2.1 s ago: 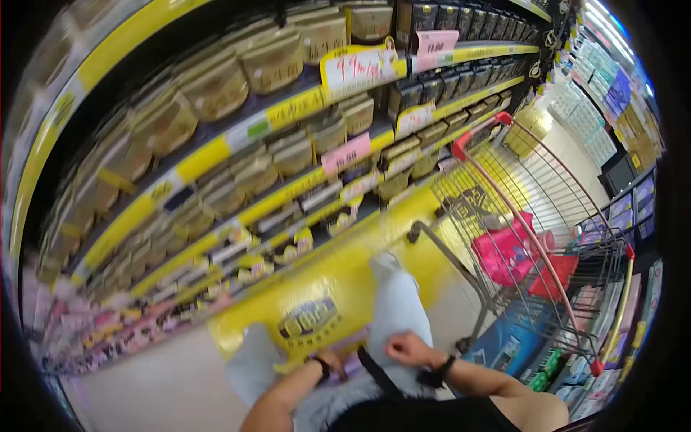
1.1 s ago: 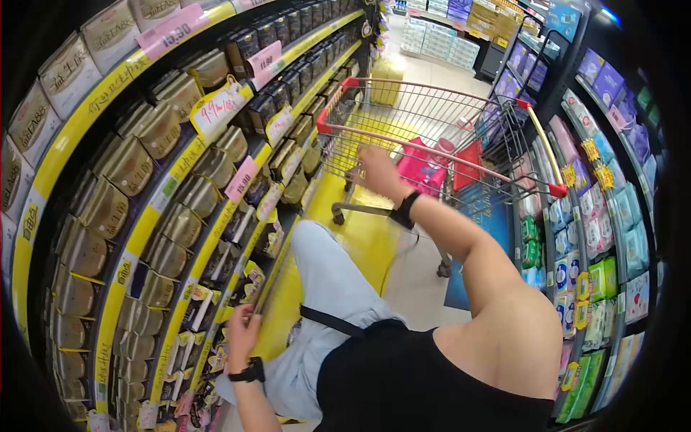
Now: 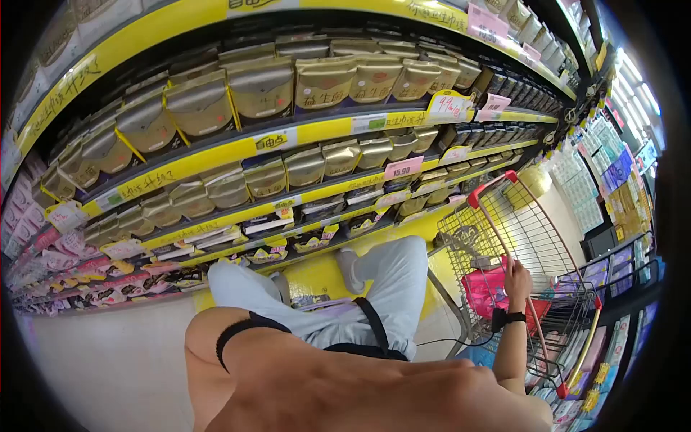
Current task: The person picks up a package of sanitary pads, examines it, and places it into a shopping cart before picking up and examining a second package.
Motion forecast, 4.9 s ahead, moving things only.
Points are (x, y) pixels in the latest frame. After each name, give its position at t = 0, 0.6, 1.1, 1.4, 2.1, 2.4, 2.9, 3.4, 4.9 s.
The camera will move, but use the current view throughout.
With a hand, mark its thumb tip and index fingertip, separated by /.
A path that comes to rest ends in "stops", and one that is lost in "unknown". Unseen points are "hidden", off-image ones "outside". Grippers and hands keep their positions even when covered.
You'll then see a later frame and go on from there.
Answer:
red-trimmed wire shopping cart: (518, 270) (518, 277) (510, 281) stops
gold and navy sanitary pad pack: (424, 139) (424, 139) (422, 140) (432, 148) (355, 285) (338, 294) (340, 299) (328, 282) (329, 295)
left hand: outside (285, 275)/(351, 255) (310, 312)/(319, 313) (331, 313)/(335, 316) (374, 314)/(343, 248) (357, 320)/(319, 263) (361, 329)/(318, 267) (320, 288)/(313, 270) (312, 291)/(323, 274)
right hand: (510, 260)/(513, 269) (495, 260)/(507, 255) (427, 150)/(432, 125) (448, 158)/(449, 140) (363, 256)/(339, 258) (351, 269)/(318, 279) (352, 275)/(324, 280) (361, 265)/(342, 258) (341, 304)/(344, 281)

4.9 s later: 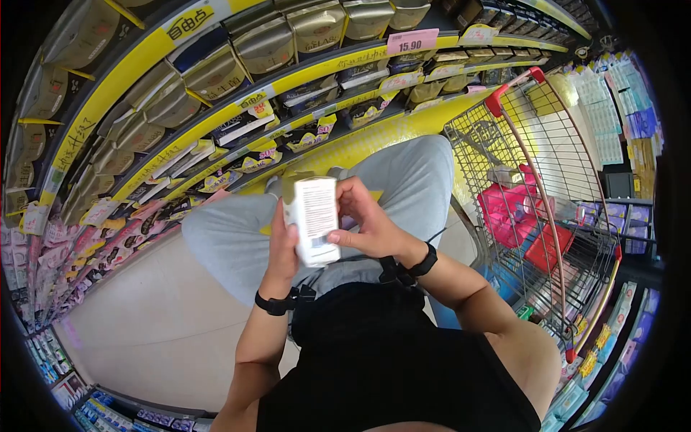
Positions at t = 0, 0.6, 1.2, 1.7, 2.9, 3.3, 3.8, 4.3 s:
gold and navy sanitary pad pack: (315, 220) (296, 232) (300, 180) (523, 120) hidden hidden (488, 139) (488, 139)
gold sanitary pad pack with yellow side: outside outside outside outside outside hidden (383, 190) (328, 202)
left hand: (287, 221)/(306, 191) (268, 228)/(301, 209) (312, 222)/(290, 188) (342, 231)/(322, 205) (331, 247)/(318, 230) (335, 248)/(325, 230) (356, 246)/(340, 211) (340, 230)/(313, 208)
right hand: (328, 238)/(332, 202) (328, 251)/(326, 218) (367, 216)/(363, 164) (562, 138)/(546, 125) unknown

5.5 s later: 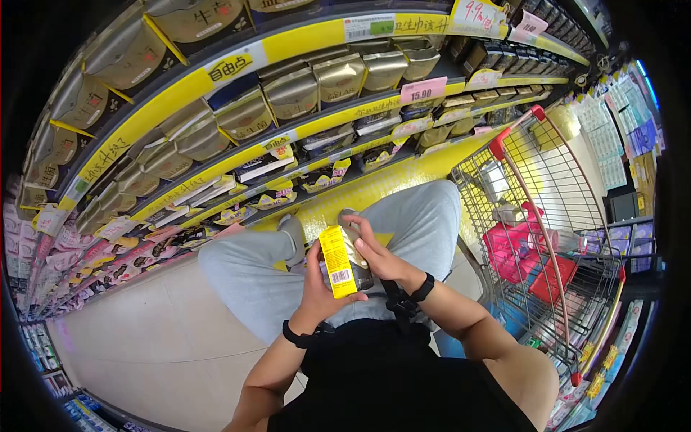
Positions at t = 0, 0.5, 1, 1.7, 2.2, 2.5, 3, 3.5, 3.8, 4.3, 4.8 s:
gold sanitary pad pack with yellow side: (343, 261) (332, 258) (327, 242) (305, 260) (323, 239) (333, 251) (325, 246) (333, 242) (401, 209) (494, 207) (494, 207)
left hand: (369, 300)/(321, 239) (365, 284)/(302, 232) (350, 276)/(301, 230) (318, 258)/(303, 238) (339, 259)/(325, 231) (339, 251)/(331, 229) (329, 257)/(325, 237) (340, 258)/(337, 244) (346, 261)/(344, 247) (353, 254)/(351, 244) (333, 247)/(331, 242)
right hand: (356, 238)/(344, 223) (352, 236)/(339, 233) (356, 239)/(347, 222) (343, 251)/(336, 250) (339, 273)/(345, 220) (362, 267)/(344, 246) (355, 250)/(338, 227) (360, 226)/(348, 225) (428, 196)/(414, 187) (538, 181)/(533, 173) (519, 11)/(514, 8)

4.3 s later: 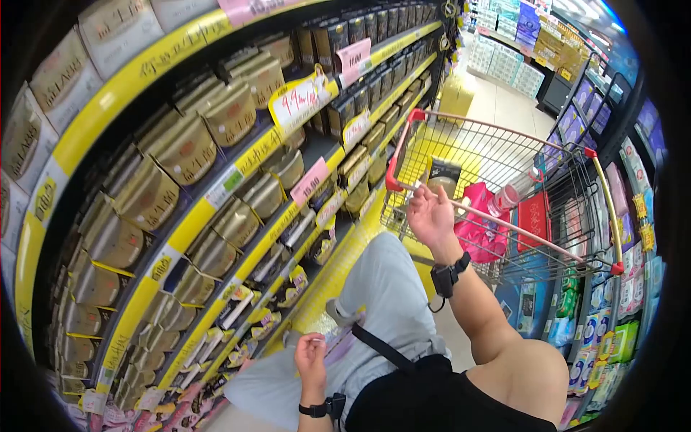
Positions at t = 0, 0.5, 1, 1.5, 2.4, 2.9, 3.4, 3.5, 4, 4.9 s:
gold and navy sanitary pad pack: (278, 51) (278, 51) (312, 50) (376, 55) (318, 355) (292, 325) (277, 323) (277, 323) (269, 316) (269, 321)
left hand: (324, 343)/(319, 337) (305, 347)/(302, 343) (293, 348)/(293, 348) (314, 339)/(311, 338) (356, 373)/(272, 343) (311, 336)/(266, 307) (304, 335)/(256, 307) (305, 335)/(257, 308) (282, 337)/(244, 321) (269, 337)/(250, 324)
right hand: (436, 184)/(425, 185) (314, 76)/(311, 76) (287, 60)/(282, 37) (375, 68)/(387, 38) (305, 313)/(287, 339) (288, 290)/(265, 315) (273, 292)/(257, 312) (274, 293)/(259, 311) (273, 292)/(265, 294) (285, 315)/(271, 296)

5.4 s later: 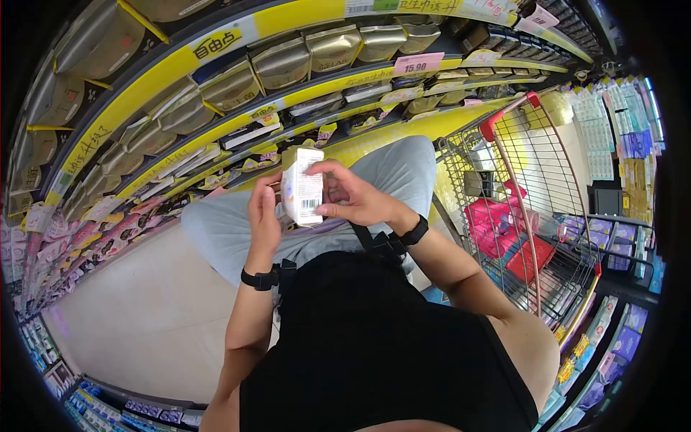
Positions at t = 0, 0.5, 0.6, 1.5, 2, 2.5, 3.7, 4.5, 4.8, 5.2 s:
gold and navy sanitary pad pack: (303, 187) (301, 183) (300, 184) (301, 167) (333, 158) (509, 132) (499, 136) stops
left hand: (274, 187)/(280, 173) (296, 199)/(295, 176) (289, 203)/(295, 178) (292, 185)/(277, 167) (313, 209)/(315, 166) (326, 215)/(325, 179) (302, 202)/(299, 179) (304, 219)/(300, 205) (295, 224)/(289, 212) (321, 223)/(317, 211)
right hand: (321, 212)/(310, 167) (319, 190)/(320, 149) (316, 184)/(319, 152) (330, 162)/(324, 150) (361, 147)/(335, 145) (535, 147)/(519, 124) unknown

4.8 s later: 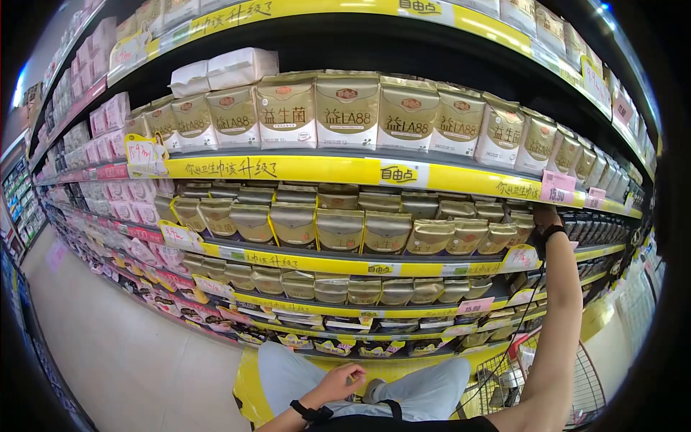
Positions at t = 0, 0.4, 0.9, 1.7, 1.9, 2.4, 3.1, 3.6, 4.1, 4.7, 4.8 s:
gold and navy sanitary pad pack: hidden (548, 223) (458, 359) (369, 366) (377, 367) (383, 369) (410, 369) (381, 366) (401, 371) (393, 371) (394, 372)
left hand: (366, 380)/(364, 373) (382, 385)/(382, 379) (396, 391)/(399, 378) (382, 399)/(356, 341) (380, 403)/(364, 341) (382, 403)/(375, 344) outside/(403, 425) outside outside outside outside
right hand: (536, 216)/(532, 202) (550, 229)/(560, 215) (481, 348)/(474, 342) (381, 403)/(377, 346) (376, 401)/(384, 344) (373, 395)/(391, 346) (395, 387)/(421, 347) (369, 388)/(391, 343) (386, 392)/(409, 350) stops

